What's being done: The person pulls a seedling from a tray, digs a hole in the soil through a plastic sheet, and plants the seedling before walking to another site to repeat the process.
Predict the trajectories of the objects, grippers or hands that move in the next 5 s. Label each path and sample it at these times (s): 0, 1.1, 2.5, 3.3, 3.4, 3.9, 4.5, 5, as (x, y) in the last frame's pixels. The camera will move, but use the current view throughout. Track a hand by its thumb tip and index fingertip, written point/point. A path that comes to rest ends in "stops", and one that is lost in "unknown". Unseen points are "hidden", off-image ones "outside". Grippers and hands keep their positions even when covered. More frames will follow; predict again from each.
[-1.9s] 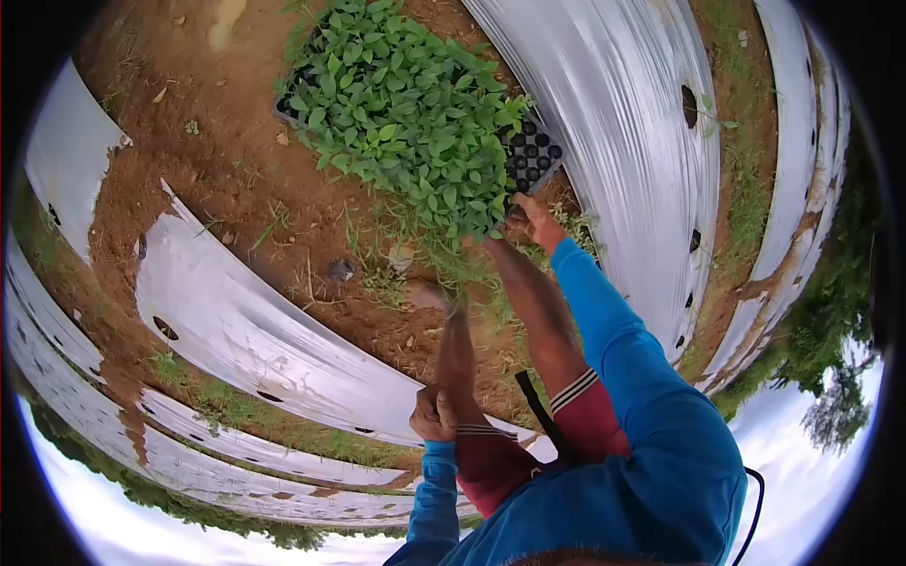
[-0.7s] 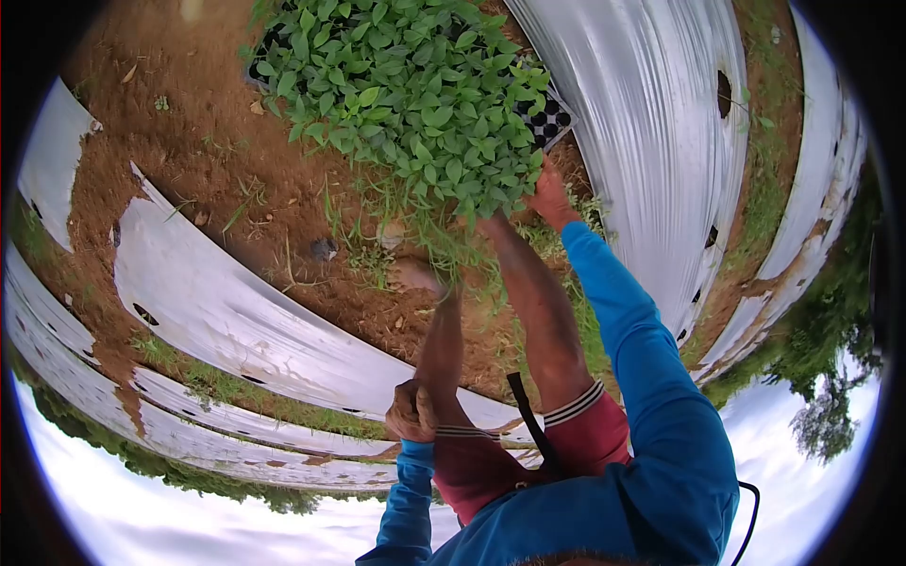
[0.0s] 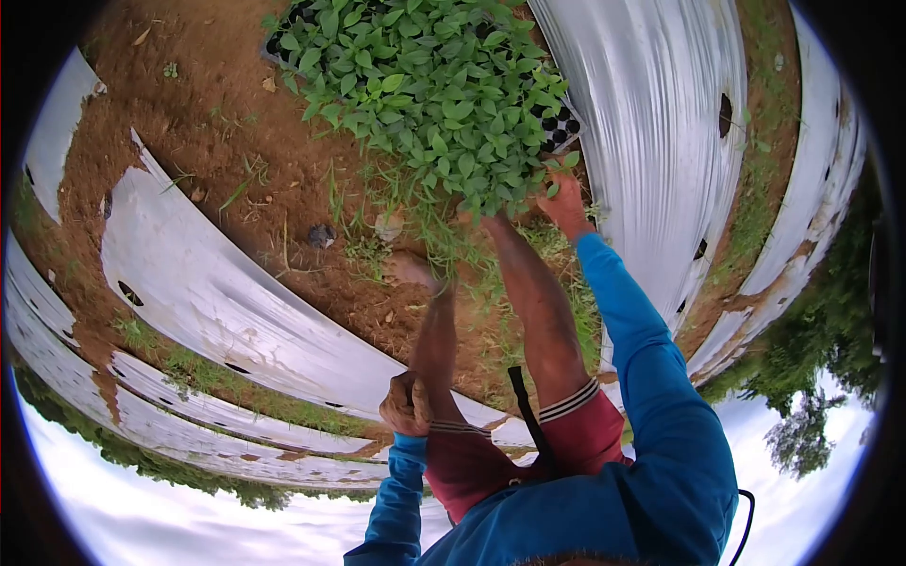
green seedling with soil plug: (555, 175) (335, 409) (270, 418) stops
left hand: (418, 383)/(413, 379) (348, 428)/(335, 417) (261, 381)/(246, 369) (244, 377)/(250, 373) (242, 376)/(249, 372) (249, 371)/(255, 364) (264, 390)/(246, 371) (253, 383)/(253, 365)
right hand: (540, 189)/(544, 169) (337, 413)/(334, 404) (273, 422)/(272, 418) stops

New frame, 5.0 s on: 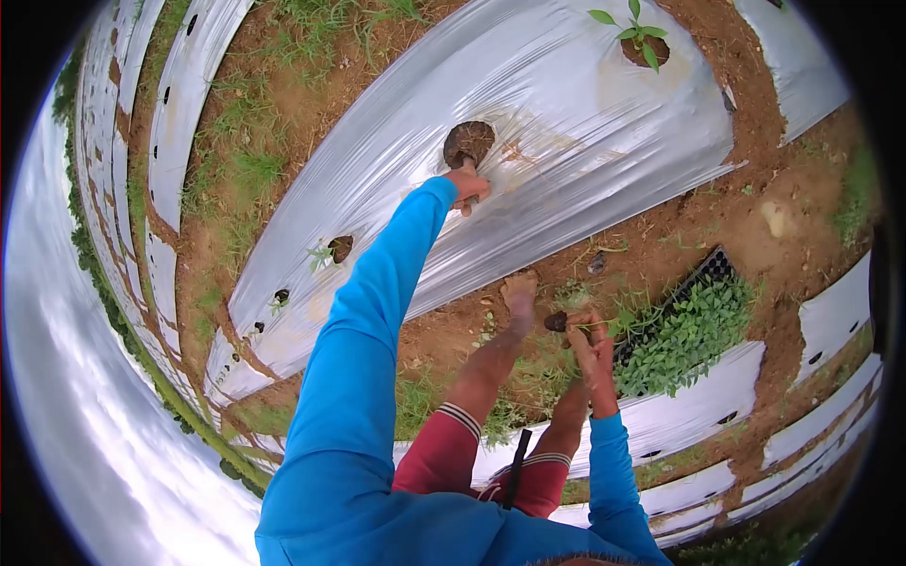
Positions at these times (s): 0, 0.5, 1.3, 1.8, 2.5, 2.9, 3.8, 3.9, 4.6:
green seedling with soil plug: (576, 323) (529, 191) (474, 145) (453, 147) (459, 151) (450, 153) stops
left hand: (483, 195)/(470, 170) (470, 191)/(460, 160) (457, 199)/(448, 163) (445, 202)/(437, 173) (454, 201)/(445, 172) (460, 200)/(448, 179) (457, 195)/(447, 161) (452, 197)/(445, 162) (423, 176)/(427, 140)
right hand: (571, 331)/(574, 324) (514, 202)/(516, 195) (462, 161)/(468, 153) (447, 161)/(457, 154) (451, 161)/(457, 149) (452, 161)/(453, 150) (454, 161)/(457, 154) stops

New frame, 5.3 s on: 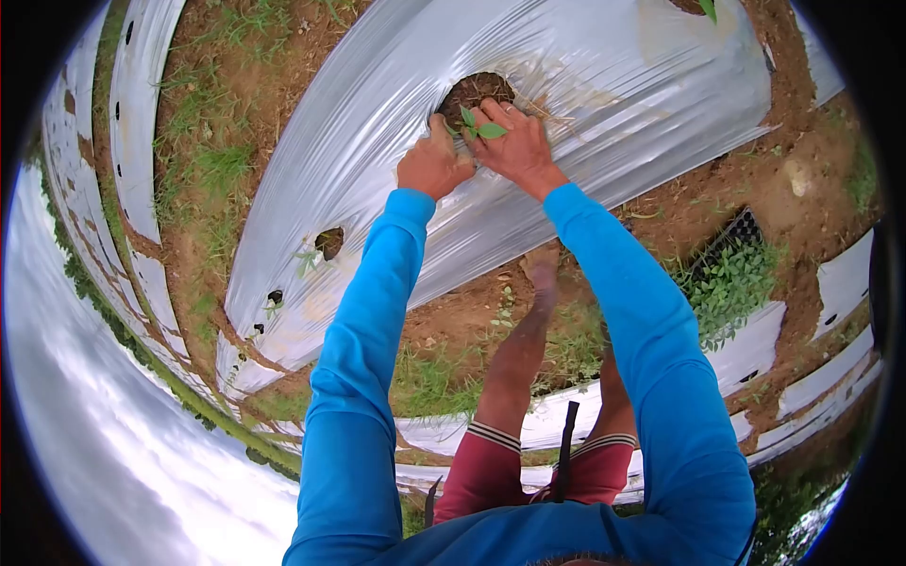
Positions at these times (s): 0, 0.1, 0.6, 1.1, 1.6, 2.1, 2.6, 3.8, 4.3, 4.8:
black tray of seedlings: (726, 277) (726, 277) (726, 277) (726, 277) (726, 277) (726, 277) (726, 277) (715, 297) (732, 315) (773, 359)
green seedling with soil plug: (474, 126) (464, 118) stops
left hand: (466, 152)/(455, 125) (460, 151)/(452, 129) (475, 183)/(465, 159) (457, 172)/(445, 134) (456, 151)/(446, 102) (451, 153)/(441, 115) (548, 318)/(533, 328) (619, 398)/(621, 382) (641, 401)/(640, 390) (654, 449)/(647, 432)
right hand: (475, 136)/(478, 114) (476, 133)/(480, 112) (469, 129)/(470, 104) (474, 132)/(470, 108) (478, 130)/(486, 113) (485, 134)/(486, 122) (609, 294)/(618, 288) (667, 371)/(664, 356) (691, 373)/(687, 367) (745, 407)/(736, 408)

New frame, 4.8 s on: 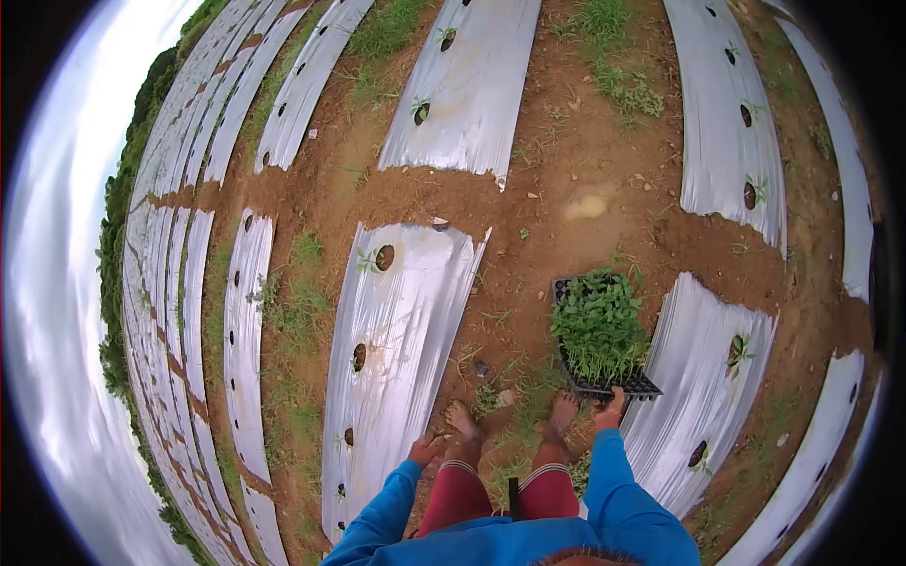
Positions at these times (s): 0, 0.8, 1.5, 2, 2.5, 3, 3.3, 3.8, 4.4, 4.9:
black tray of seedlings: (602, 335) (644, 226) (684, 26) outside outside outside outside hidden hidden hidden
left hand: (441, 443)/(440, 438) (398, 271)/(400, 277) (483, 34)/(486, 43) outside outside outside outside outside outside outside
right hand: (618, 388)/(611, 397) (700, 217)/(695, 223) (715, 19)/(712, 24) outside outside unknown

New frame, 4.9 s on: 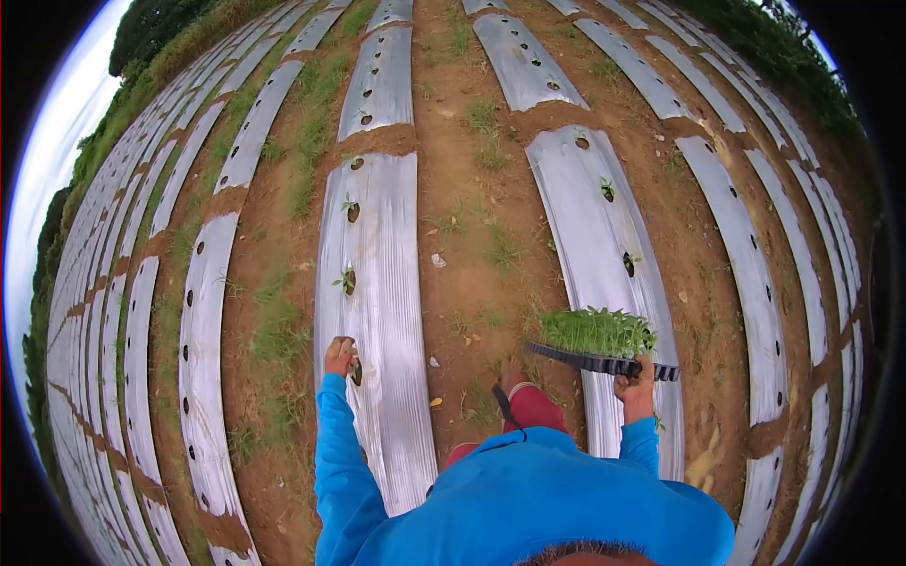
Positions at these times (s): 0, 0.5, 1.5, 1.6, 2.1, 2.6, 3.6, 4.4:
black tray of seedlings: (599, 345) (544, 180) (492, 42) (489, 37) (468, 12) (456, 3) outside outside
left hand: (351, 346)/(354, 346) (414, 341)/(419, 347) (402, 83)/(402, 86) (407, 103)/(409, 107) (393, 49)/(393, 52) (398, 12)/(398, 15) outside (415, 6)/(418, 6)
right hand: (639, 353)/(637, 359) (577, 172)/(580, 177) (507, 39)/(508, 42) (502, 34)/(504, 36) (482, 5)/(483, 6) outside outside outside

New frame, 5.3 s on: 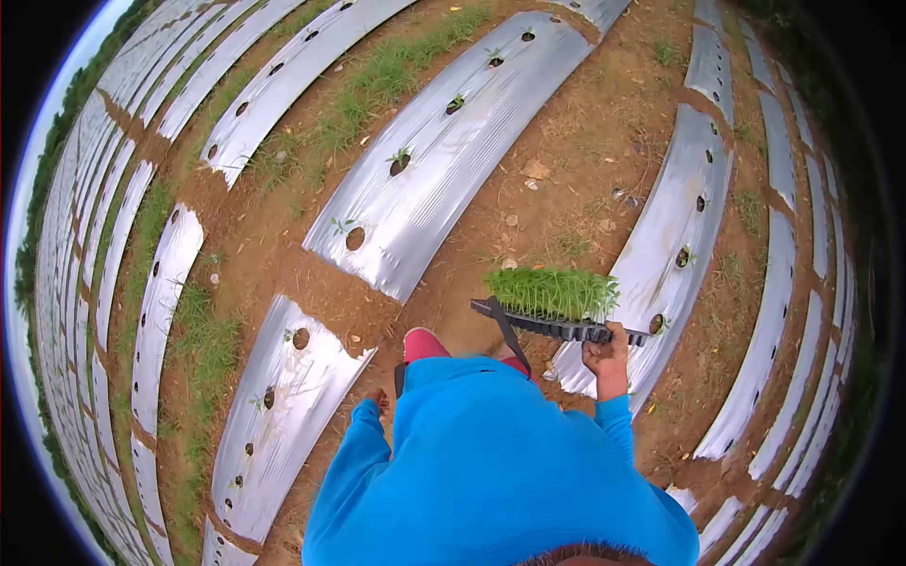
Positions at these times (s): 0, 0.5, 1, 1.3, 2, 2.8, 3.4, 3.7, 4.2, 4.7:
black tray of seedlings: (556, 307) (626, 220) (670, 136) (675, 119) (688, 61) (698, 38) (700, 10) (698, 4) outside outside
left hand: (380, 387)/(384, 392) (428, 282)/(431, 289) (512, 60)/(511, 65) (527, 64)/(525, 71) (575, 37)/(572, 43) (623, 1)/(620, 5) outside/(623, 1) outside outside outside
right hand: (609, 322)/(610, 328) (655, 230)/(657, 237) (698, 153)/(698, 160) (692, 133)/(691, 137) (703, 69)/(703, 72) (707, 44)/(707, 46) (712, 14)/(713, 15) (710, 7)/(710, 8) (702, 0)/(702, 1) outside

